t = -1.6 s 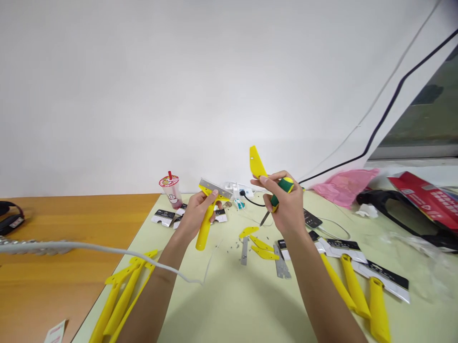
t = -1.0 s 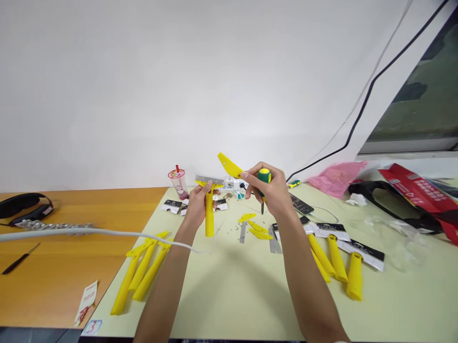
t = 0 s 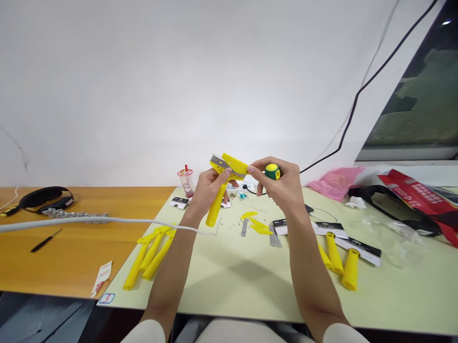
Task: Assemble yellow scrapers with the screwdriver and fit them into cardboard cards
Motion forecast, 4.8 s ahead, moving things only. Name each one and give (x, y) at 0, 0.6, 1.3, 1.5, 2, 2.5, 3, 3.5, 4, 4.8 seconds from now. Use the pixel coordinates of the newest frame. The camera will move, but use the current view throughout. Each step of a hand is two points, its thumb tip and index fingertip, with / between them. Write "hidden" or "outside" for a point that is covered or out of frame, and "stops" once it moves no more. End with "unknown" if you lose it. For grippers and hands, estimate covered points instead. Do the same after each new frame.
yellow scraper with metal blade: (220, 191) (216, 204) (217, 205) (212, 228) (197, 268) (202, 276) (213, 232) (219, 200) (219, 192) (217, 191)
yellow scraper cover plate: (236, 164) (235, 169) (237, 175) (231, 195) (218, 225) (216, 234) (231, 201) (233, 179) (230, 173) (226, 171)
green and yellow screwdriver: (272, 173) (266, 180) (265, 183) (259, 201) (250, 238) (251, 249) (260, 209) (258, 182) (255, 175) (260, 175)
left hand: (237, 168)/(236, 173) (244, 184)/(242, 187) (243, 188)/(239, 193) (244, 210)/(236, 212) (231, 244)/(230, 237) (230, 250)/(234, 236) (239, 212)/(237, 213) (244, 182)/(236, 192) (240, 176)/(233, 185) (240, 177)/(231, 182)
right hand: (247, 166)/(251, 170) (239, 177)/(245, 181) (241, 183)/(247, 187) (238, 203)/(243, 205) (223, 237)/(230, 231) (224, 248)/(228, 239) (237, 209)/(242, 210) (237, 182)/(242, 186) (237, 176)/(239, 178) (238, 172)/(240, 173)

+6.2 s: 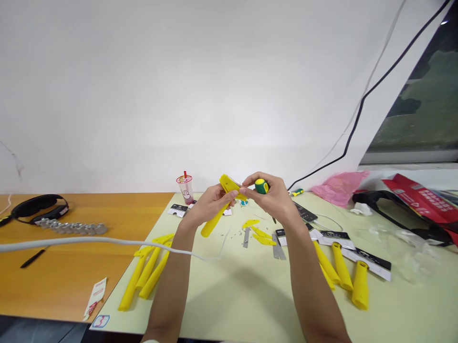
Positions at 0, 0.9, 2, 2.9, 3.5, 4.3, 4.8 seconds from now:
yellow scraper with metal blade: (220, 208) (221, 206) (222, 206) (207, 187) (212, 189) (223, 204) (227, 214)
yellow scraper cover plate: (231, 186) (231, 189) (232, 186) (200, 168) (209, 170) (228, 181) (233, 185)
green and yellow screwdriver: (263, 190) (264, 188) (259, 188) (242, 225) (241, 232) (283, 187) (253, 193)
left hand: (242, 191)/(237, 197) (241, 193)/(236, 196) (246, 193)/(239, 189) (211, 169)/(206, 168) (219, 171)/(214, 170) (237, 186)/(233, 182) (250, 197)/(245, 192)
right hand: (238, 187)/(244, 188) (237, 185)/(246, 185) (237, 182)/(239, 190) (239, 236)/(243, 233) (244, 244)/(244, 240) (262, 173)/(264, 179) (236, 187)/(237, 190)

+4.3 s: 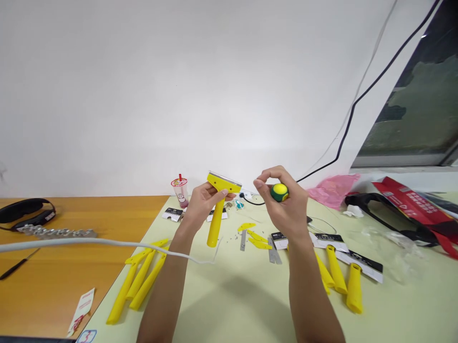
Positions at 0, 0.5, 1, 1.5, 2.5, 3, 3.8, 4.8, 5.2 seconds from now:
yellow scraper with metal blade: (218, 209) (222, 219) (222, 223) (223, 225) (220, 213) (218, 231) (235, 244) stops
yellow scraper cover plate: (223, 185) (229, 190) (231, 195) (235, 200) (220, 190) (218, 206) (231, 223) stops
green and yellow screwdriver: (279, 192) (249, 198) (252, 195) (248, 193) (251, 235) (248, 233) (256, 229) (252, 228) (251, 229)
left hand: (233, 191)/(229, 186) (246, 202)/(241, 197) (248, 207)/(242, 204) (248, 208)/(244, 205) (226, 192)/(225, 191) (224, 208)/(222, 206) (239, 226)/(235, 222) stops
right hand: (257, 179)/(260, 184) (232, 192)/(232, 194) (233, 194)/(235, 195) (233, 194)/(236, 194) (245, 241)/(247, 239) (243, 237)/(243, 232) (242, 220)/(243, 223) (240, 226)/(240, 226) (241, 226)/(241, 226)

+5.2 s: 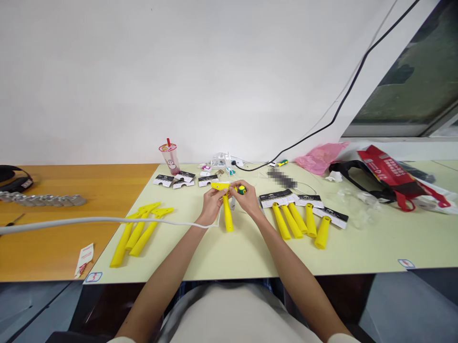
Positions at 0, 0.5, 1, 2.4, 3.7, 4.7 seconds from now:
yellow scraper with metal blade: (226, 204) (227, 204) (225, 202) (209, 183) (208, 198) (211, 201)
yellow scraper cover plate: (222, 187) (223, 187) (224, 184) (206, 161) (211, 177) (217, 180)
green and yellow screwdriver: (241, 191) (244, 191) (247, 191) (250, 187) (237, 203) hidden
left hand: (229, 189)/(227, 187) (229, 188)/(226, 185) (230, 186)/(223, 182) (210, 175)/(204, 165) (208, 190)/(205, 177) (213, 194)/(209, 182)
right hand: (232, 188)/(231, 188) (234, 182)/(234, 184) (232, 180)/(236, 186) (241, 178)/(239, 180) (238, 207)/(233, 207) unknown

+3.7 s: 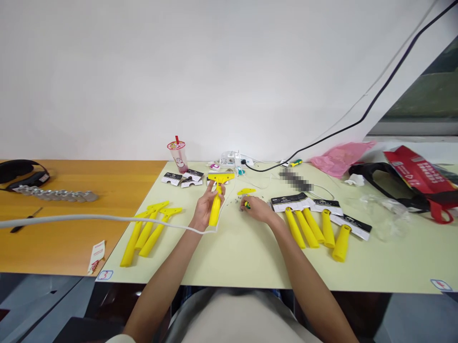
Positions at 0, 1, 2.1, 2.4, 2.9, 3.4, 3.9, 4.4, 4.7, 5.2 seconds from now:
green and yellow screwdriver: (247, 205) hidden (230, 178) (231, 180) (241, 169) (237, 175) stops
left hand: (218, 193)/(214, 178) (222, 196)/(219, 183) (224, 196)/(220, 184) (226, 197)/(224, 184) (225, 196)/(221, 184) (227, 197)/(221, 185) (227, 197)/(221, 185) (228, 198)/(222, 186) stops

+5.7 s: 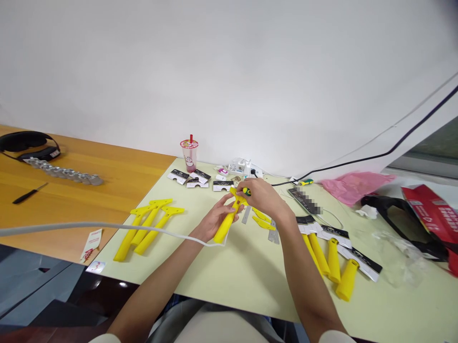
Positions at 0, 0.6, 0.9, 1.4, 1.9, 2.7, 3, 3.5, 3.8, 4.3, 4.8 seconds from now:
green and yellow screwdriver: (246, 191) (246, 191) (281, 177) (266, 181) (263, 174) (253, 176) (252, 176) (253, 180) (255, 179) (262, 177) (256, 178)
right hand: (241, 193)/(238, 196) (240, 192)/(236, 195) (258, 169)/(261, 177) (281, 151)/(275, 162) (281, 152)/(273, 164) (266, 156)/(259, 166) (261, 158)/(256, 166) (264, 160)/(256, 171) (265, 158)/(257, 169) (254, 164)/(262, 171) (245, 169)/(255, 175)

